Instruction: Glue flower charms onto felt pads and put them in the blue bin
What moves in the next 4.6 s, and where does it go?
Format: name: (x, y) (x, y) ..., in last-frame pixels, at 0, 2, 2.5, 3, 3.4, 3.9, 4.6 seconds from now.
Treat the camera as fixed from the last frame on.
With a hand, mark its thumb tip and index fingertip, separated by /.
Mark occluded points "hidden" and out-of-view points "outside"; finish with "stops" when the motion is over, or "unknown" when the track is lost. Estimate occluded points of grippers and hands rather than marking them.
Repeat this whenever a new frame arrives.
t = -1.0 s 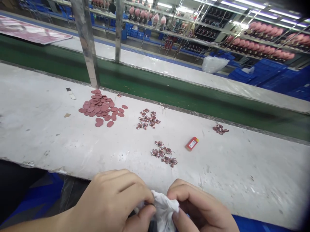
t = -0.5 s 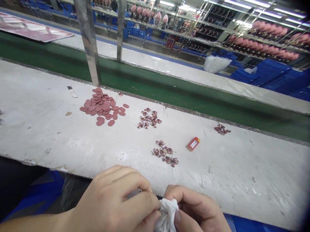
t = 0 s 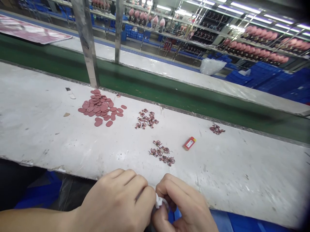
crumpled white tissue: (160, 202) (198, 162) stops
red lighter: (189, 143) (189, 143) (222, 142) outside outside outside outside
right hand: (166, 201)/(162, 206) (203, 143)/(201, 150) (225, 137)/(219, 139) outside outside outside outside

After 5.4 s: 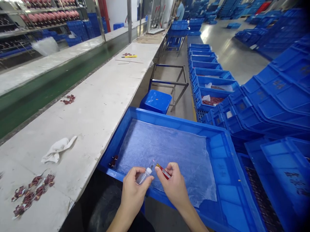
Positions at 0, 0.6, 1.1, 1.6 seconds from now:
red lighter: (164, 171) (168, 169) (160, 177) hidden
small translucent glue bottle: (144, 177) (145, 176) (152, 181) (172, 177)
left hand: (150, 175)/(146, 173) (151, 174)/(146, 172) (147, 173)/(144, 165) (97, 198)/(101, 193)
right hand: (156, 166)/(166, 170) (161, 166)/(164, 168) (152, 174)/(155, 184) (172, 169)/(170, 178)

